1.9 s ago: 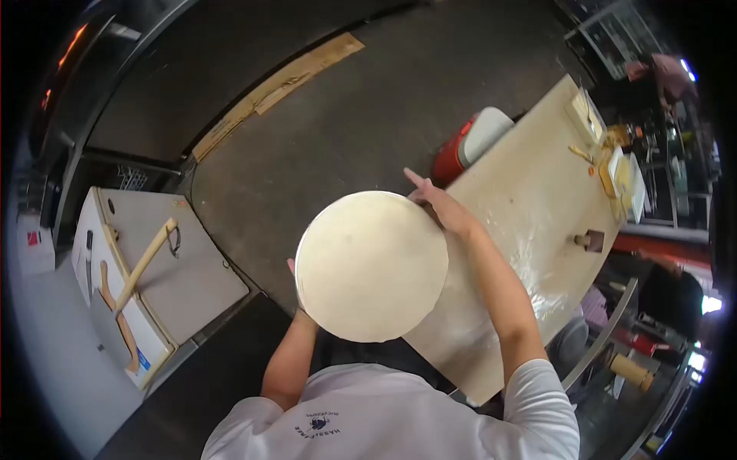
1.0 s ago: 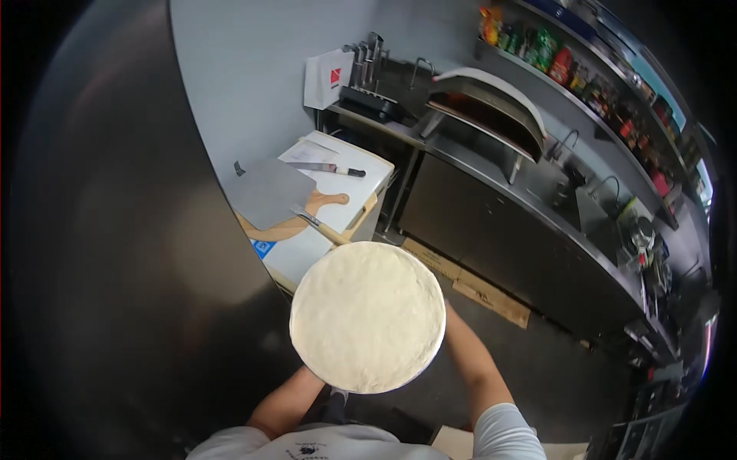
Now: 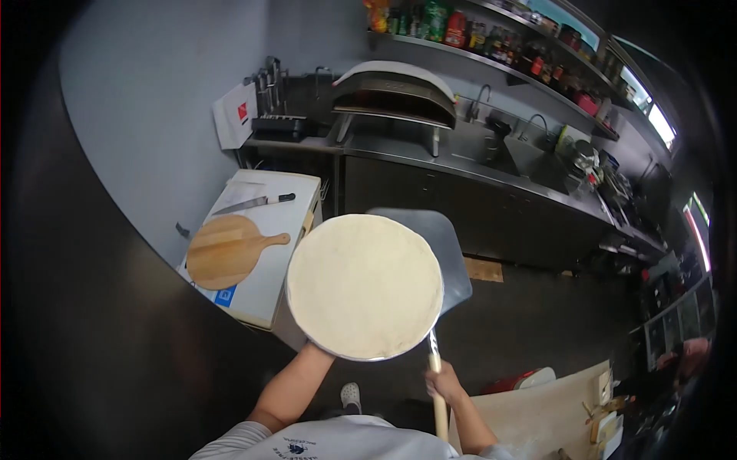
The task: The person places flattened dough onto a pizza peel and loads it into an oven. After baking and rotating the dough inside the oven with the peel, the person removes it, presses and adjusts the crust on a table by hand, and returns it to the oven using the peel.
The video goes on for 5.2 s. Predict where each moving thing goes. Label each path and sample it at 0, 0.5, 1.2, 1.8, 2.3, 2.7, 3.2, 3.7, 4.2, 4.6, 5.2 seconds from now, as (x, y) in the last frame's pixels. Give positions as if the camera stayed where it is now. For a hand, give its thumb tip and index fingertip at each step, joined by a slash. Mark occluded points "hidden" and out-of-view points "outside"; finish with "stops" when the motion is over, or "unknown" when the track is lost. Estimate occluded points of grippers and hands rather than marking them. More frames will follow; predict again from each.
flattened pizza dough on round metal pan: (365, 286) (410, 300) (412, 231) (399, 120) (394, 101) stops
metal pizza peel with wooden handle: (432, 251) (457, 308) (414, 248) (402, 127) (402, 120) (404, 161) (405, 135) (401, 127) (400, 162) (389, 223) (352, 312)
left hand: (329, 289)/(355, 283) (385, 281)/(410, 278) (320, 187)/(343, 183) (320, 331)/(317, 335) (326, 302)/(323, 308) (309, 255)/(308, 249) (307, 250)/(306, 244) (306, 250)/(306, 244) (306, 250)/(305, 244) (308, 250)/(307, 243) (311, 248)/(309, 239)
right hand: (424, 374)/(429, 370) (449, 432)/(455, 429) (441, 361)/(445, 354) (414, 174)/(416, 175) (417, 164)/(420, 168) (420, 256)/(420, 250) (418, 213)/(419, 210) (415, 174)/(414, 177) (410, 242)/(407, 245) (402, 302)/(406, 300) (370, 329)/(372, 331)

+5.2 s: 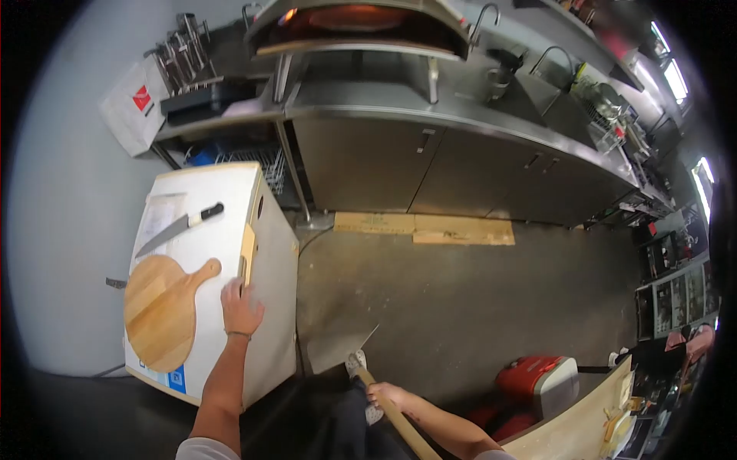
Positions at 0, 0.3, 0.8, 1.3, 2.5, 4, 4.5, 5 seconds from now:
metal pizza peel with wooden handle: (340, 347) (336, 321) (349, 309) (395, 293) (403, 302) hidden (336, 206) (327, 86)
left hand: (257, 299)/(252, 285) (374, 342)/(366, 330) (321, 299)/(318, 305) (376, 317)/(380, 322) (400, 308)/(398, 312) unknown
right hand: (368, 391)/(371, 394) (360, 339)/(365, 346) (470, 56)/(464, 57) (449, 43)/(445, 44) (471, 80)/(470, 87) unknown

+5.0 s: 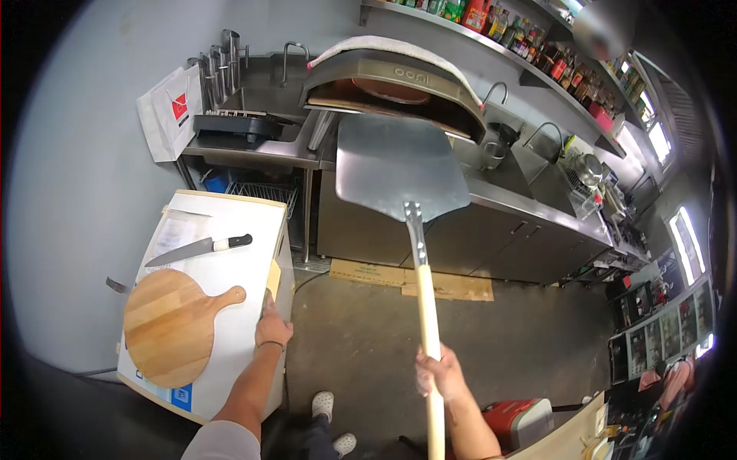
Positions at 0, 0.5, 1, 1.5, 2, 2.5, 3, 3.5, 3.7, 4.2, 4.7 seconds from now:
metal pizza peel with wooden handle: (398, 167) (405, 137) (391, 112) (388, 127) (382, 103) (390, 106) (390, 111) (391, 167) (380, 247) (354, 392) (332, 384)
left hand: (287, 324)/(266, 294) (285, 323)/(267, 296) (287, 322)/(267, 294) (287, 321)/(267, 293) (287, 323)/(267, 294) (289, 320)/(271, 294) (289, 322)/(267, 294) (288, 325)/(267, 295) (288, 324)/(267, 295) (293, 321)/(284, 301) (503, 459)/(566, 392)
right hand: (419, 358)/(420, 356) (458, 263)/(434, 248) (402, 186)/(399, 186) (368, 218)/(370, 216) (376, 169)/(380, 171) (349, 148)/(350, 155) (407, 183)/(398, 192) (406, 331)/(410, 329) (391, 399)/(395, 398) (378, 458)/(387, 459) (385, 452)/(394, 455)

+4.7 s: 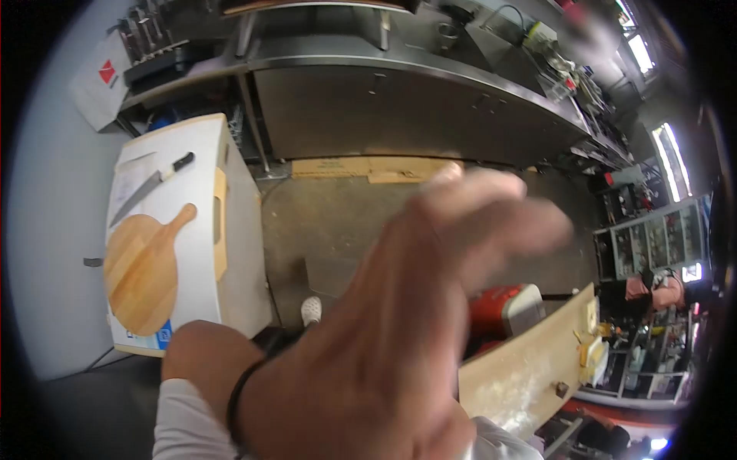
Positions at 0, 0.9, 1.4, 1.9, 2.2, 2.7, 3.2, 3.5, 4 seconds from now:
metal pizza peel with wooden handle: (299, 282) (403, 160) (368, 186) (310, 283) (299, 249) (321, 247) (314, 261) (303, 256) (310, 258)
left hand: (427, 339)/(496, 178) (245, 249)/(245, 232) (230, 234)/(218, 216) (238, 226)/(224, 202) (239, 226)/(231, 216) (240, 225)/(232, 220) stops
right hand: (367, 349)/(377, 351) (409, 311)/(415, 305) (394, 315)/(397, 318) (345, 345)/(354, 346) (333, 322)/(336, 322) (340, 318)/(347, 319) (336, 328)/(345, 329) (327, 325)/(338, 326) (331, 326)/(338, 326)

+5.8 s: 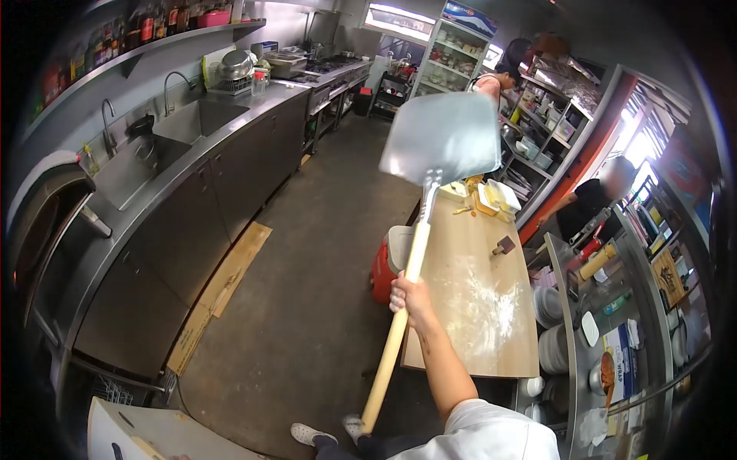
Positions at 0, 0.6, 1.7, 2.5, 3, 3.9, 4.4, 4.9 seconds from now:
metal pizza peel with wooden handle: (442, 138) (412, 126) (237, 405) (233, 428) (230, 412) (231, 425) (231, 420) (228, 420)
right hand: (391, 283)/(399, 284) (367, 263)/(373, 260) (305, 429)/(309, 423) (305, 445)/(306, 438) (300, 435)/(302, 429) (303, 445)/(305, 439) stops

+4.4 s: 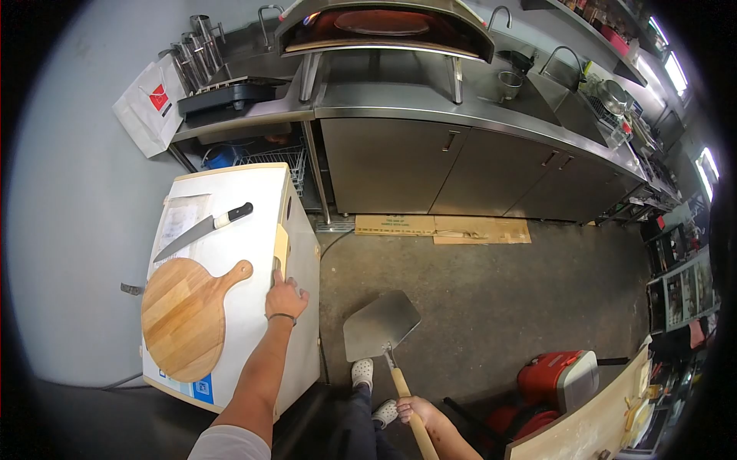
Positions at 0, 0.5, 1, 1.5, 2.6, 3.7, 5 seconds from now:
metal pizza peel with wooden handle: (380, 324) (379, 323) (379, 254) (382, 248) (371, 311) (368, 319) (377, 322)
right hand: (395, 403)/(406, 404) (396, 403)/(407, 403) (413, 388)/(420, 384) (426, 394)/(430, 388) (401, 413)/(407, 413) (400, 411)/(404, 413) (403, 407)/(408, 407)

